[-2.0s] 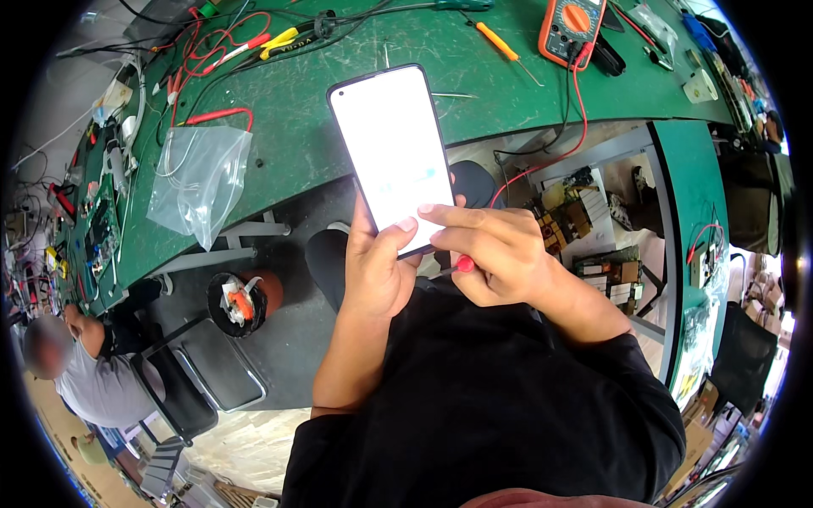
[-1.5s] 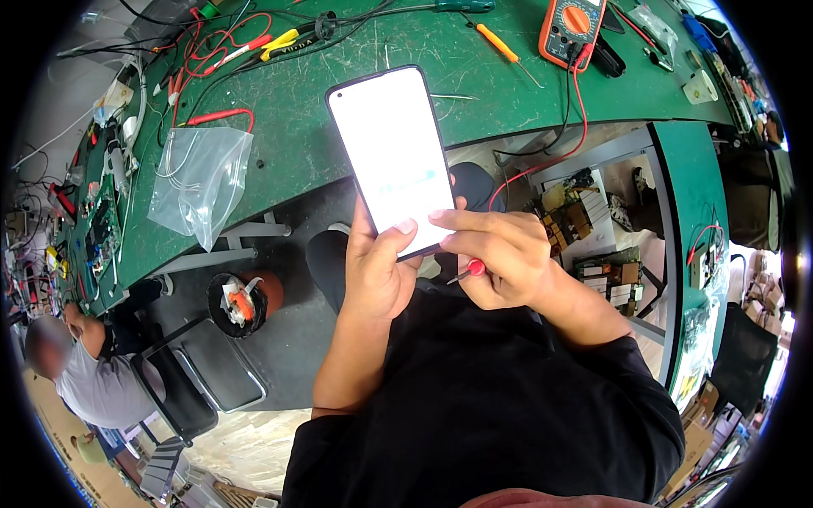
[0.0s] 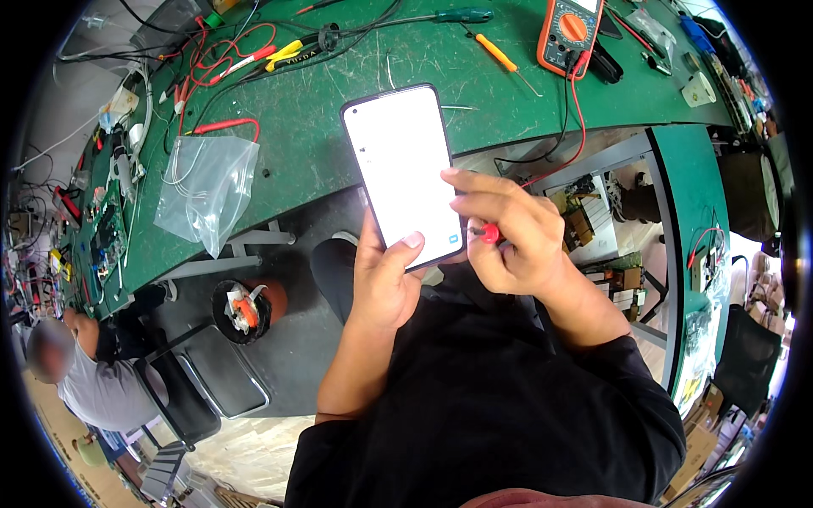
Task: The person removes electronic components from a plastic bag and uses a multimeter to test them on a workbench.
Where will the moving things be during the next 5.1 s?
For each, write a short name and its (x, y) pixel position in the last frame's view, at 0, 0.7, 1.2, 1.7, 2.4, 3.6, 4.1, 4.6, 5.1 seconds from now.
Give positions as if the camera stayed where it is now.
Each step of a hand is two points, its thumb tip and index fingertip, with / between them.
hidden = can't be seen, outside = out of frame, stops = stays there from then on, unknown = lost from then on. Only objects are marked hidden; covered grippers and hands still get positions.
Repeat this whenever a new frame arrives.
smartphone: (403, 175) (414, 178) (397, 173) (383, 167) (416, 177) (381, 163) (381, 165) (365, 159) (428, 109)
red multimeter probe: (488, 234) (492, 200) (493, 235) (476, 294) (479, 210) (497, 280) (501, 270) (529, 231) (504, 128)
left hand: (415, 233)/(405, 182) (425, 238)/(415, 184) (400, 225)/(400, 177) (340, 204)/(405, 165) (367, 215)/(413, 179) (332, 199)/(399, 159) (351, 203)/(397, 163) (383, 213)/(384, 162) (463, 198)/(446, 118)
right hand: (485, 217)/(467, 202) (488, 195)/(472, 167) (481, 223)/(468, 206) (474, 271)/(461, 266) (477, 204)/(463, 176) (491, 250)/(476, 249) (491, 246)/(476, 240) (517, 219)/(503, 214) (489, 130)/(499, 109)

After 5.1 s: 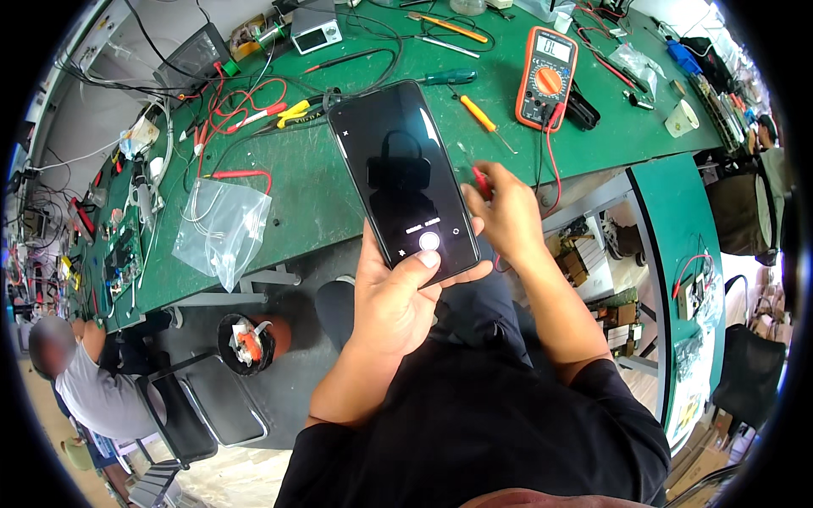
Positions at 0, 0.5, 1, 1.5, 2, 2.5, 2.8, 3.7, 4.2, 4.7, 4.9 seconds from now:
smartphone: (404, 180) (409, 163) (397, 158) (394, 158) (395, 172) (363, 186) (331, 204) (318, 192) stops
red multimeter probe: (483, 184) (468, 171) (464, 168) (476, 167) (506, 268) (503, 230) (469, 174) (454, 168) (455, 167) (472, 179) (485, 180)
left hand: (430, 253)/(421, 186) (432, 227)/(424, 167) (418, 218)/(413, 163) (416, 217)/(411, 164) (367, 202)/(409, 179) (327, 214)/(378, 190) (288, 208)/(335, 199) (339, 264)/(315, 236) (352, 257)/(326, 233) (454, 200)/(452, 177) (458, 187)/(460, 177)
right hand: (469, 187)/(479, 166) (458, 175)/(471, 170) (456, 176)/(471, 172) (464, 170)/(477, 168) (481, 244)/(472, 231) (485, 216)/(475, 204) (461, 183)/(467, 166) (452, 175)/(460, 165) (451, 176)/(460, 165) (462, 186)/(471, 179) (471, 188)/(483, 185)

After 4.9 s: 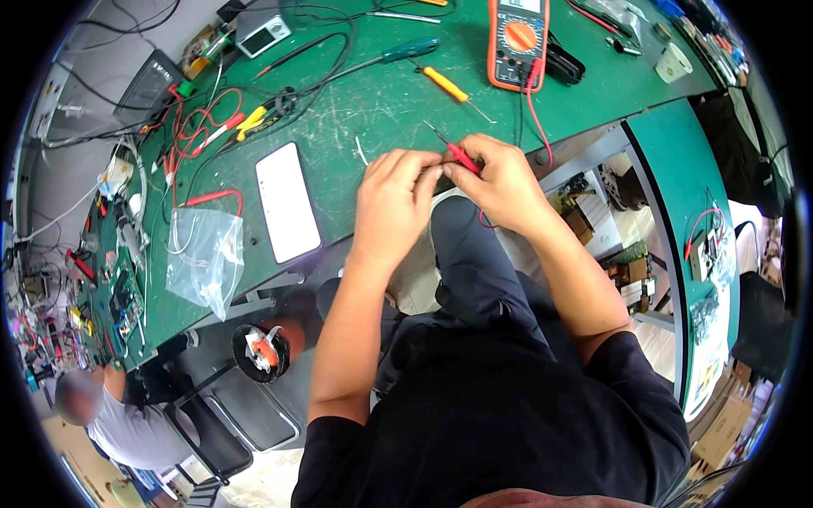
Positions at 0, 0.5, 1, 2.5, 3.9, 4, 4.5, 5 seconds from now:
red multimeter probe: (464, 159) (471, 161) (453, 171) (437, 157) hidden hidden hidden (448, 153)
thin white wire sensor: (361, 152) (413, 149) (419, 145) (399, 150) (390, 152) (389, 154) (397, 147) (387, 143)
left hand: (434, 171)/(435, 160) (424, 153)/(422, 145) (425, 150)/(422, 145) (423, 143)/(427, 145) (411, 149)/(413, 145) (411, 150)/(412, 145) (413, 147)/(412, 145) (412, 139)/(412, 134)
right hand: (450, 170)/(463, 164) (465, 164)/(461, 175) (447, 175)/(448, 184) (434, 155)/(418, 133) (414, 156)/(394, 146) (413, 157)/(393, 146) (424, 150)/(406, 126) (438, 166)/(455, 155)

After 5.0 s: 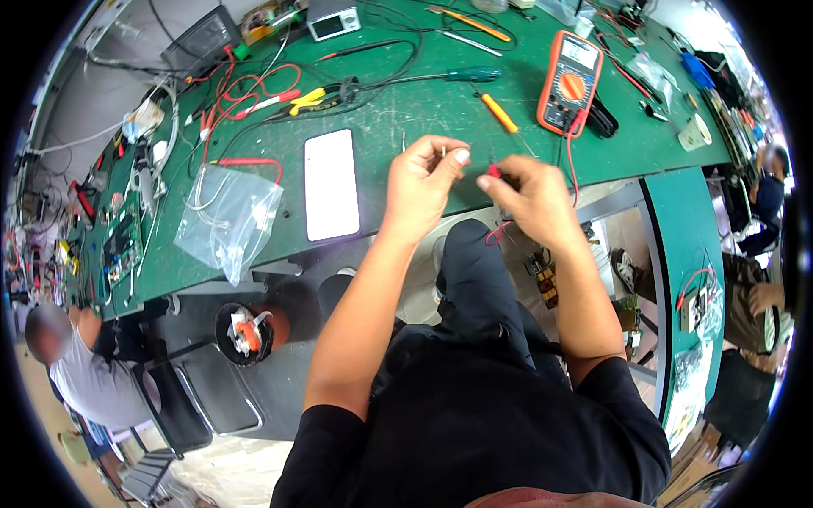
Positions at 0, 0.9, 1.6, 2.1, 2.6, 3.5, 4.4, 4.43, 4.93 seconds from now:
red multimeter probe: (493, 174) outside (299, 222) (366, 203) (481, 233) (491, 248) (497, 259) (498, 259) (499, 266)
black multimeter probe: hidden (566, 31) hidden hidden (506, 233) hidden hidden hidden (518, 214)
thin white wire sensor: (441, 152) (423, 172) stops
thin white wire sensor: (196, 208) (196, 208) (213, 200) (197, 129) (432, 292) (461, 227) (453, 291) (453, 289) (458, 286)
left hand: (466, 154)/(464, 150) (367, 248)/(344, 223) (214, 204)/(206, 196) (196, 155)/(194, 143) (445, 221)/(450, 204) (462, 227)/(457, 224) stops
right hand: (483, 183)/(497, 177) outside (286, 238)/(306, 242) (359, 203)/(366, 226) (491, 235)/(463, 226) (496, 254)/(478, 239) (516, 233)/(492, 238) (519, 229)/(497, 233) (487, 234)/(485, 232)

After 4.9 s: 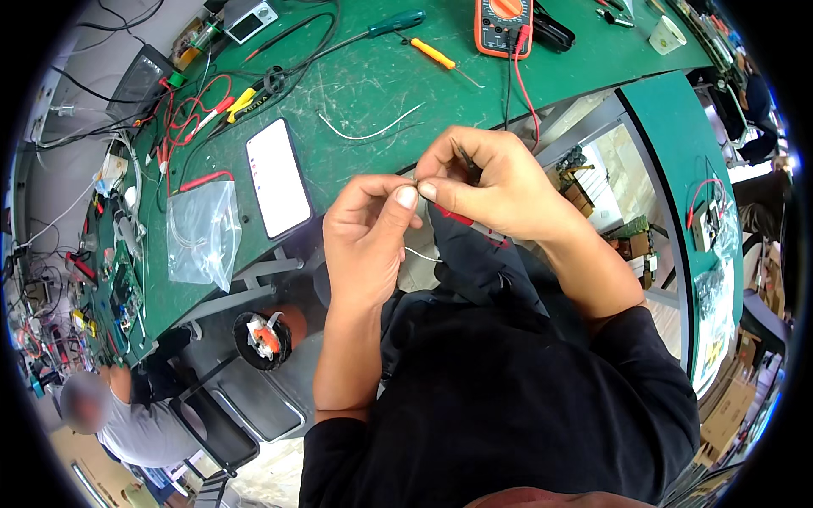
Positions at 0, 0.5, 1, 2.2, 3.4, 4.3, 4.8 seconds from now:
red multimeter probe: (457, 217) (442, 209) (438, 196) (407, 224) (420, 215) stops
black multimeter probe: (462, 155) hidden hidden hidden (451, 192) (459, 194) (461, 195)
thin white wire sensor: (413, 250) (403, 255) (394, 218) (393, 190) (417, 196) stops
left hand: (406, 190)/(405, 187) (403, 189)/(401, 187) (381, 179)/(382, 176) (386, 191)/(377, 195) (405, 201)/(399, 194) stops
right hand: (431, 185)/(430, 184) (428, 180)/(437, 177) (400, 239)/(415, 235) (448, 210)/(441, 225) (449, 193)/(423, 187) (445, 198)/(419, 195) (446, 199)/(420, 196)

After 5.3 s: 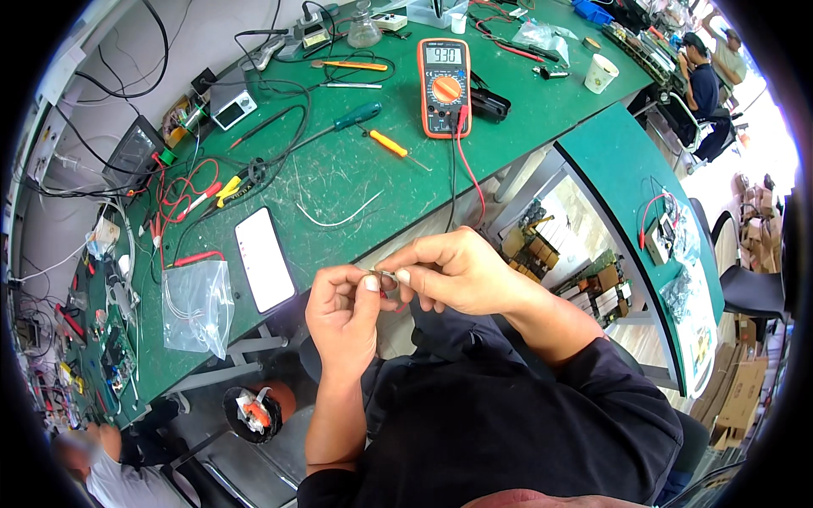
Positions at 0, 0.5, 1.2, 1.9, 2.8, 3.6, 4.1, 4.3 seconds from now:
red multimeter probe: (387, 287) (376, 307) (399, 298) hidden (475, 46) hidden hidden hidden
black multimeter probe: (414, 268) (396, 311) hidden hidden hidden hidden hidden hidden
thin white wire sensor: (335, 224) (335, 224) (335, 224) (335, 224) (335, 224) (335, 224) (324, 222) (318, 210)
thin white wire sensor: (382, 273) (368, 281) (392, 335) (344, 227) hidden (348, 138) (295, 211) (303, 181)
left hand: (370, 276)/(366, 273) (359, 284)/(354, 280) (345, 277)/(360, 273) (395, 208)/(381, 197) (450, 107)/(428, 91) (380, 44)/(369, 44) (242, 185)/(214, 165) (213, 293)/(181, 282)
right hand: (401, 274)/(380, 271) (406, 276)/(381, 260) (421, 319)/(423, 310) outside (455, 96)/(452, 83) (436, 104)/(436, 70) (339, 221)/(333, 206) (337, 216)/(338, 202)

